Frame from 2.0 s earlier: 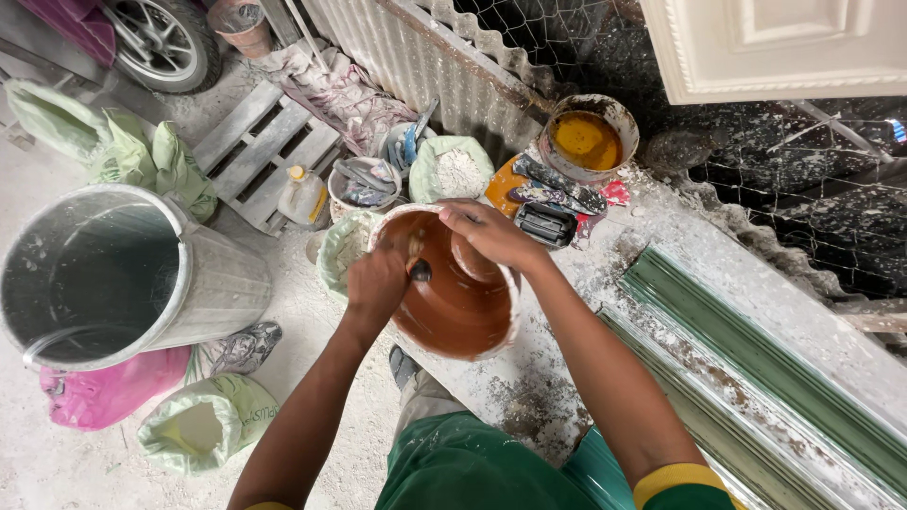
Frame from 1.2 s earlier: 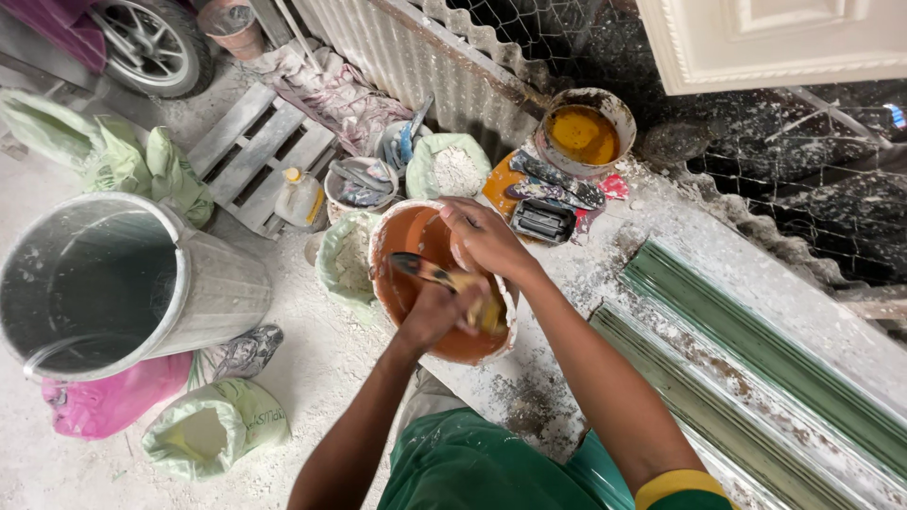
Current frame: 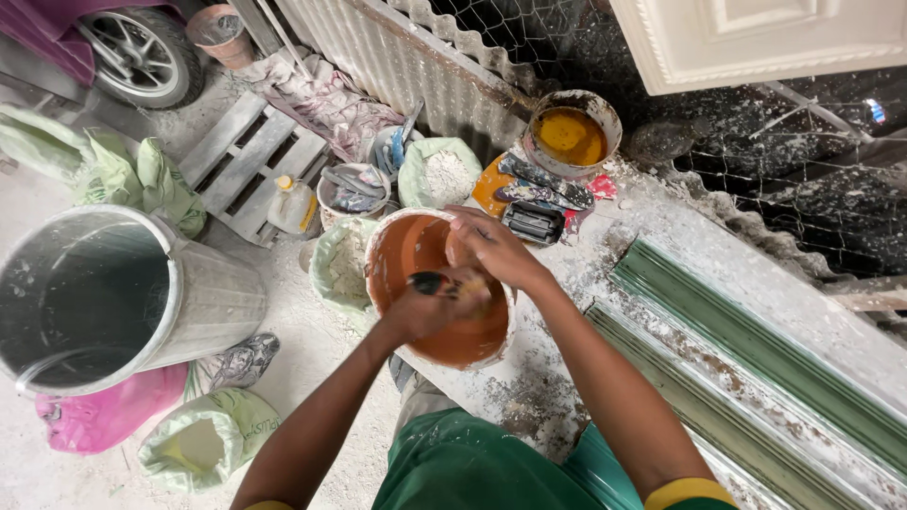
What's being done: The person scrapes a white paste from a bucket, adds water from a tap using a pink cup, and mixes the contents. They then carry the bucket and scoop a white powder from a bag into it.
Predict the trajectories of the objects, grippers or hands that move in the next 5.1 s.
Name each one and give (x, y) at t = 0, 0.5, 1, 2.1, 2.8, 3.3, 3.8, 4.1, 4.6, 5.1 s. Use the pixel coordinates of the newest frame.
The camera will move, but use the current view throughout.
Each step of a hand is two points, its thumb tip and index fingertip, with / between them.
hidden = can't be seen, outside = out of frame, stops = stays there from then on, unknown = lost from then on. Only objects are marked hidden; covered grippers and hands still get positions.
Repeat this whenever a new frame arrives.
orange bucket with white-crusted rim: (439, 289) (438, 294) (441, 294) (501, 328) (517, 309) (458, 394) outside outside outside outside
paintbrush with yellow bristles: (451, 286) (441, 296) (456, 319) (601, 127) (594, 131) (594, 131) (594, 131) hidden hidden hidden
left hand: (476, 295)/(473, 286) (477, 314)/(477, 314) (472, 335)/(464, 335) (604, 121)/(604, 125) (465, 254)/(464, 256) (411, 329)/(411, 315) outside outside outside outside
right hand: (456, 221)/(447, 220) (455, 236)/(447, 231) (480, 241)/(467, 227) (564, 348)/(578, 332) (573, 333)/(570, 319) (505, 453)/(518, 422) outside outside outside outside

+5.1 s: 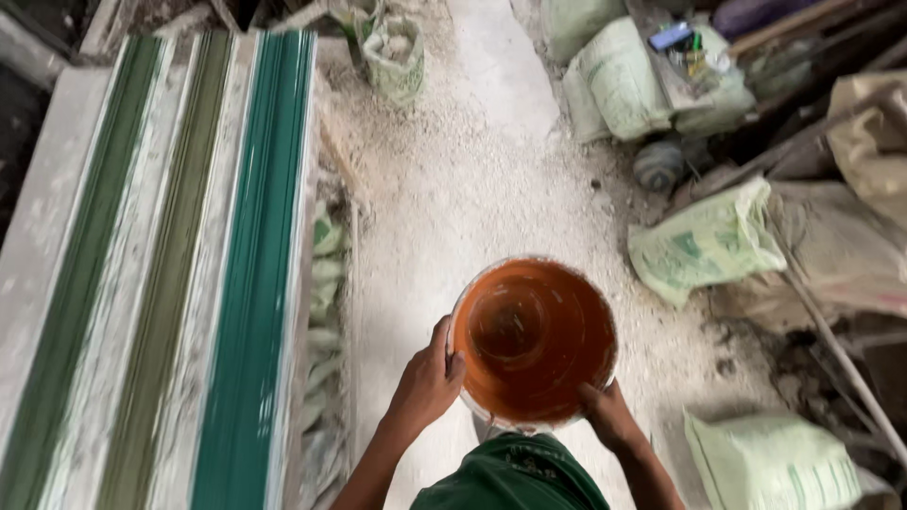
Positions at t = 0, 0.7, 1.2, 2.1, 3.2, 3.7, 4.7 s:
orange bucket with white-crusted rim: (534, 343) outside outside outside outside outside outside
left hand: (464, 354)/(447, 311) (430, 6)/(423, 16) outside outside outside outside outside
right hand: (577, 379)/(566, 360) (526, 51)/(526, 46) outside outside outside outside outside

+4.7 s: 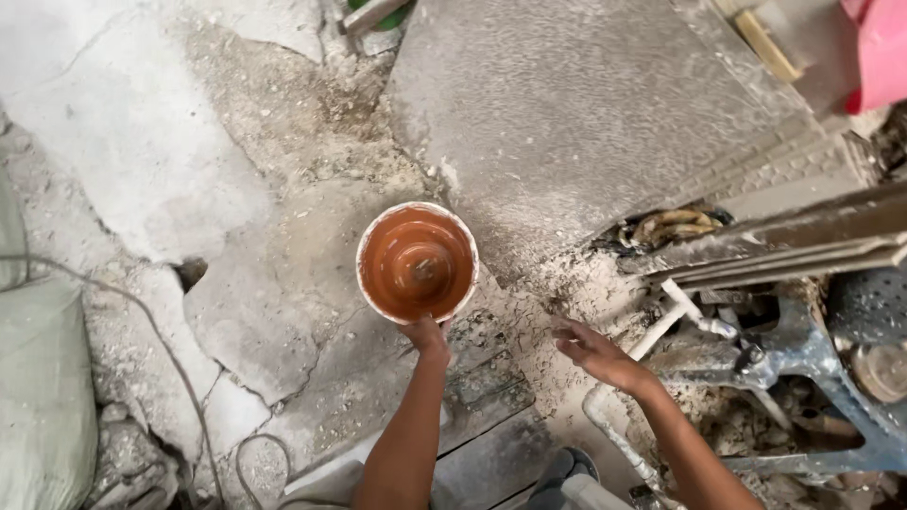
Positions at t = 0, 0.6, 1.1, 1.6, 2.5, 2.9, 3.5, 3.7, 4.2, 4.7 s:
orange bucket with white-crusted rim: (418, 264) (463, 265) stops
pink plastic cup with handle: (882, 54) (882, 54) (857, 24) (647, 320) (647, 311) (644, 314) (639, 315) (644, 311) (653, 310) (655, 317)
black tap handle: (750, 354) (750, 354) (750, 354) (746, 323) (744, 322) (748, 326) stops
left hand: (421, 300)/(399, 302) (790, 136)/(835, 96) (679, 144)/(734, 96) (606, 347)/(591, 324) (608, 333)/(585, 335) (603, 335)/(581, 343) (596, 326)/(578, 345) (603, 320)/(581, 339) (619, 322)/(588, 335) (618, 330)/(589, 343)
right hand: (555, 343)/(554, 315) (711, 352)/(700, 322) (678, 363)/(707, 324) (700, 310)/(709, 300) (730, 332)/(714, 308) (727, 337)/(716, 311) (730, 340)/(713, 312) (727, 339)/(715, 312) (728, 341)/(714, 314) (732, 349)/(719, 319)

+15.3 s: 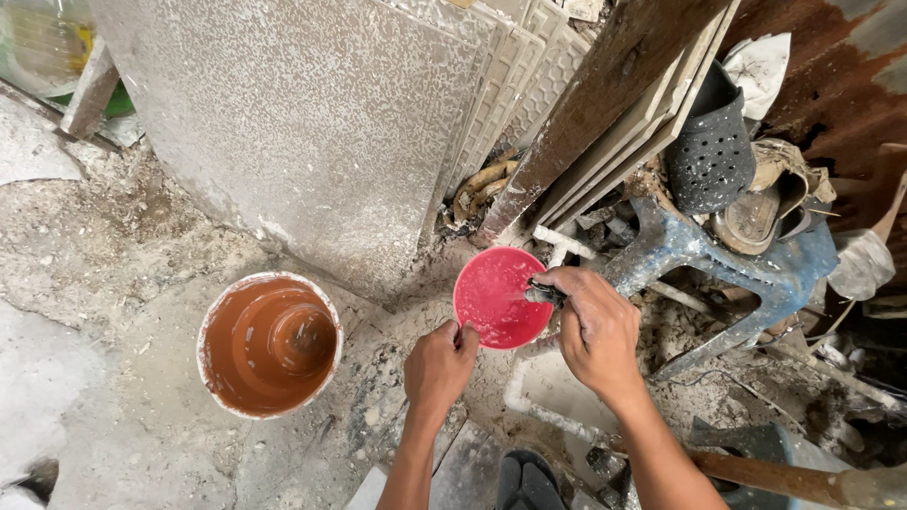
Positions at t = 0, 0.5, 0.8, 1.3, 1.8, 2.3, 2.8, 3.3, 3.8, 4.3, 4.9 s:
orange bucket with white-crusted rim: (269, 344) (269, 344) (269, 344) (269, 344) (269, 344) (263, 326) (255, 337) (262, 339) stops
pink plastic cup with handle: (503, 297) (505, 298) (509, 298) (493, 303) (339, 308) (232, 379) (187, 421) (164, 402) (232, 343) (467, 285) (505, 277)
black tap handle: (547, 288) (555, 295) (565, 296) (564, 295) (564, 295) (564, 295) (564, 295) (564, 295) (564, 295) (564, 295) (554, 277)
left hand: (469, 328)/(465, 348) (473, 329)/(466, 349) (474, 329)/(468, 350) (458, 333)/(452, 356) (325, 352)/(332, 369) (253, 423)/(256, 443) (224, 450)/(223, 473) (215, 425)/(213, 442) (268, 385)/(257, 386) (441, 330)/(434, 336) (484, 326)/(474, 337)
right hand: (579, 303)/(545, 278) (582, 311)/(546, 297) (582, 312)/(560, 321) (599, 315)/(572, 328) (433, 347)/(432, 335) (333, 309)/(353, 306) (331, 308)/(344, 324) (351, 317)/(356, 322) (489, 358)/(470, 337) (557, 301)/(556, 275) (556, 269)/(562, 262)

